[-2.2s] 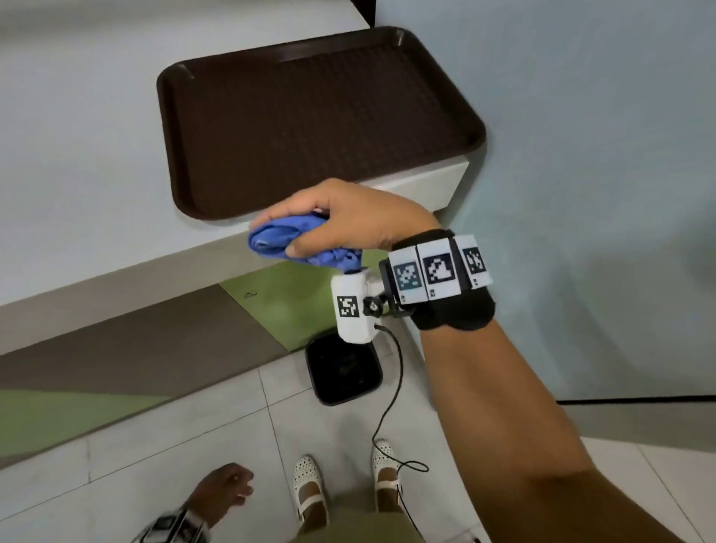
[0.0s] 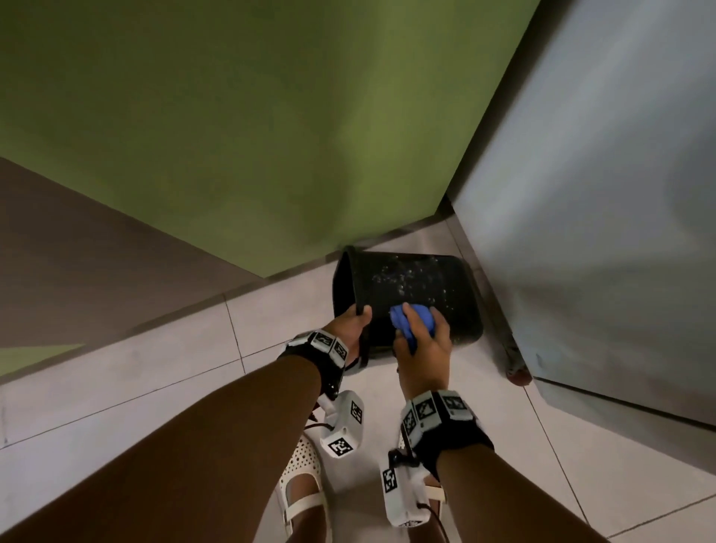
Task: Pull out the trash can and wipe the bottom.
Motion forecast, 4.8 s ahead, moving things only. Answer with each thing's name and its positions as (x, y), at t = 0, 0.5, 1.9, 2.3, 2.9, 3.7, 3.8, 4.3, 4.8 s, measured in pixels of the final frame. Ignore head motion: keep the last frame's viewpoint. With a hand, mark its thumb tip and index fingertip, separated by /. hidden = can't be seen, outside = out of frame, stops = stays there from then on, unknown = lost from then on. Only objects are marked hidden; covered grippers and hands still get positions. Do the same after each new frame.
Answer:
blue rag: (412, 320) (373, 332) (401, 322) (439, 307) (448, 301) (395, 300) (372, 308) (375, 317) (367, 320)
black plastic trash can: (409, 296) (401, 309) (399, 303) stops
left hand: (371, 315)/(375, 318) (345, 297)/(369, 326) (339, 289)/(353, 311) (340, 289)/(360, 316) (340, 289)/(355, 317) (339, 288)/(356, 315) stops
right hand: (400, 339)/(407, 306) (345, 357)/(357, 325) (372, 344)/(386, 307) (430, 311)/(454, 289) (439, 303)/(456, 282) (391, 306)/(398, 281) (361, 322)/(365, 298) (363, 333)/(367, 306) (355, 330)/(361, 311)

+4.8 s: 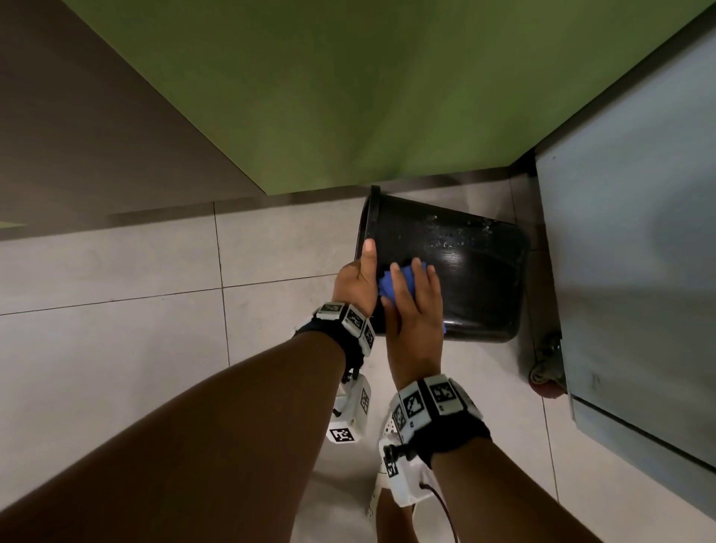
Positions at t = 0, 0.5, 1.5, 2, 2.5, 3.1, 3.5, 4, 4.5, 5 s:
blue rag: (401, 282) (473, 263) (501, 271) (432, 268) (403, 280) (399, 273) (511, 257) (521, 273) (397, 257) (528, 260)
black plastic trash can: (445, 269) (444, 270) (439, 287) (445, 292) (446, 294) (446, 298) (441, 300) (433, 279) (443, 267) (434, 274)
left hand: (368, 234)/(389, 268) (376, 240)/(392, 258) (369, 203)/(369, 251) (365, 201)/(369, 252) (357, 206)/(366, 256) (360, 214)/(369, 261) (362, 219)/(368, 268) (364, 244)/(374, 240) (351, 204)/(359, 227) (352, 221)/(366, 243)
right hand: (383, 291)/(393, 267) (463, 265)/(490, 239) (486, 269)/(515, 240) (416, 279)/(430, 245) (382, 300)/(389, 261) (378, 291)/(386, 252) (504, 257)/(533, 231) (512, 272)/(549, 248) (375, 276)/(383, 238) (522, 257)/(551, 239)

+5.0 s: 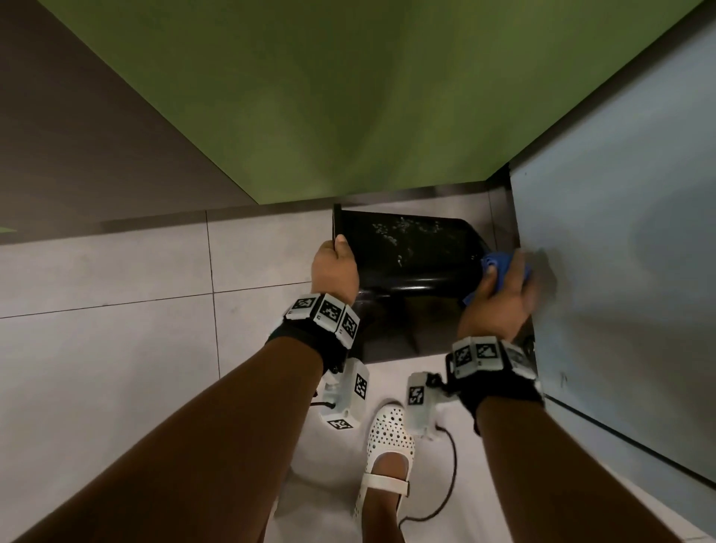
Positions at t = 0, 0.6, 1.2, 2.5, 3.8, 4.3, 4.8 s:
blue rag: (500, 268) (492, 253) (490, 257) (464, 293) (379, 275) (461, 270) (474, 259)
black plastic trash can: (414, 280) (410, 285) (408, 287) (408, 261) stops
left hand: (338, 231)/(352, 251) (335, 244)/(348, 257) (335, 245)/(349, 257) (340, 226)/(349, 241) stops
right hand: (494, 265)/(520, 249) (493, 251)/(512, 233) (484, 256)/(503, 234) (452, 295)/(478, 272) (366, 280)/(376, 258) (447, 271)/(474, 248) (465, 257)/(492, 236)

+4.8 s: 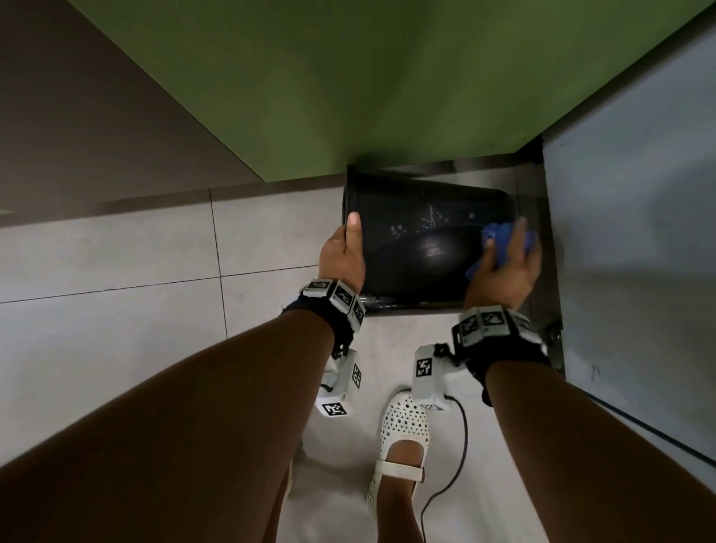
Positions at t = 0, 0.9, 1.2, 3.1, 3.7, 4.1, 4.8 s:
blue rag: (502, 242) (472, 232) (381, 210) (489, 221) (404, 243) (527, 243) (507, 246)
black plastic trash can: (428, 241) (422, 238) (431, 243) (418, 266) (452, 274) (437, 274) (434, 272)
left hand: (351, 209)/(366, 235) (350, 209)/(369, 226) (349, 212)/(373, 233) (353, 145)/(356, 183) (373, 198)/(378, 229) (359, 195)/(375, 242) (363, 218)/(371, 255)
right hand: (493, 239)/(524, 216) (459, 235)/(487, 209) (368, 215)/(380, 185) (479, 220)/(506, 198) (383, 253)/(399, 220) (526, 236)/(556, 220) (500, 242)/(527, 220)

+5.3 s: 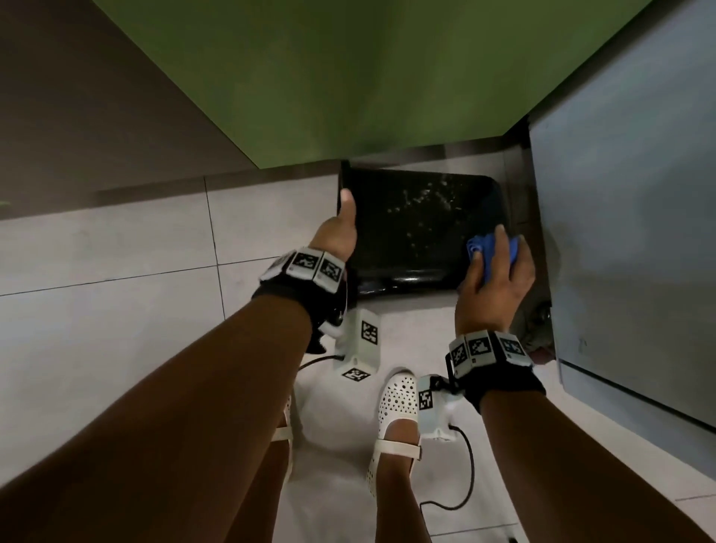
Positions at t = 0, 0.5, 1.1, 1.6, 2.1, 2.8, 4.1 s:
blue rag: (489, 251) (450, 253) (418, 253) (384, 240) (410, 252) (420, 252) (401, 221)
black plastic trash can: (422, 232) (430, 233) (430, 233) (430, 236) (430, 232) (429, 231) (437, 236)
left hand: (354, 184)/(377, 221) (362, 198)/(376, 232) (356, 206)/(377, 238) (357, 207)/(379, 235) (358, 210)/(377, 241) (357, 211)/(375, 238) (353, 167)/(369, 188)
right hand: (478, 252)/(499, 227) (438, 259)/(450, 230) (409, 267)/(417, 236) (356, 262)/(373, 226) (388, 266)/(410, 231) (401, 258)/(419, 230) (373, 237)/(392, 202)

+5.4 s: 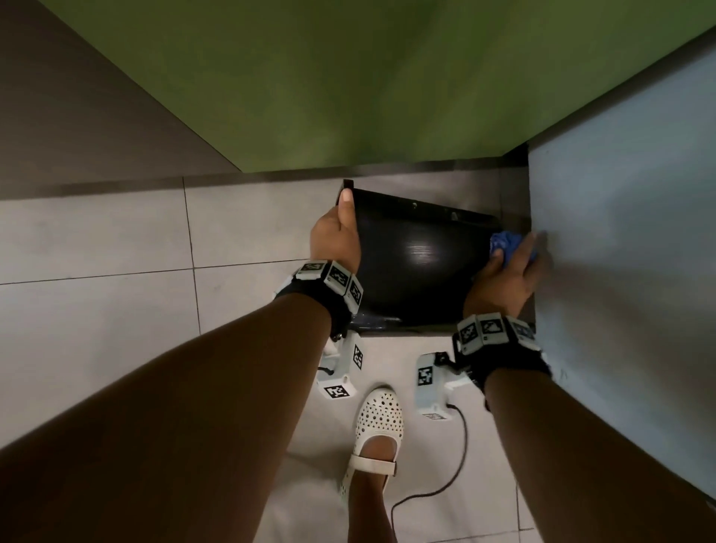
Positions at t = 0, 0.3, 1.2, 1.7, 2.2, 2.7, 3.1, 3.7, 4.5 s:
blue rag: (509, 246) (387, 238) (452, 255) (492, 279) (433, 285) (519, 264) (427, 289) (490, 296) (366, 299)
black plastic trash can: (423, 260) (430, 263) (420, 260) (414, 283) (442, 259) (427, 282) (423, 261) (421, 271) (418, 272)
left hand: (341, 185)/(359, 208) (343, 187)/(358, 214) (343, 183)/(358, 212) (348, 182)/(329, 185) (365, 201)/(363, 224) (364, 218)/(374, 250) (348, 241)/(356, 250) (349, 235)/(362, 250) (343, 238)/(363, 264)
right hand: (500, 247)/(534, 233) (352, 253)/(380, 212) (432, 267)/(444, 235) (478, 282)/(508, 258) (418, 293)/(451, 264) (511, 267)/(534, 244) (418, 299)/(435, 266) (480, 300)/(515, 278) (340, 315)/(359, 279)

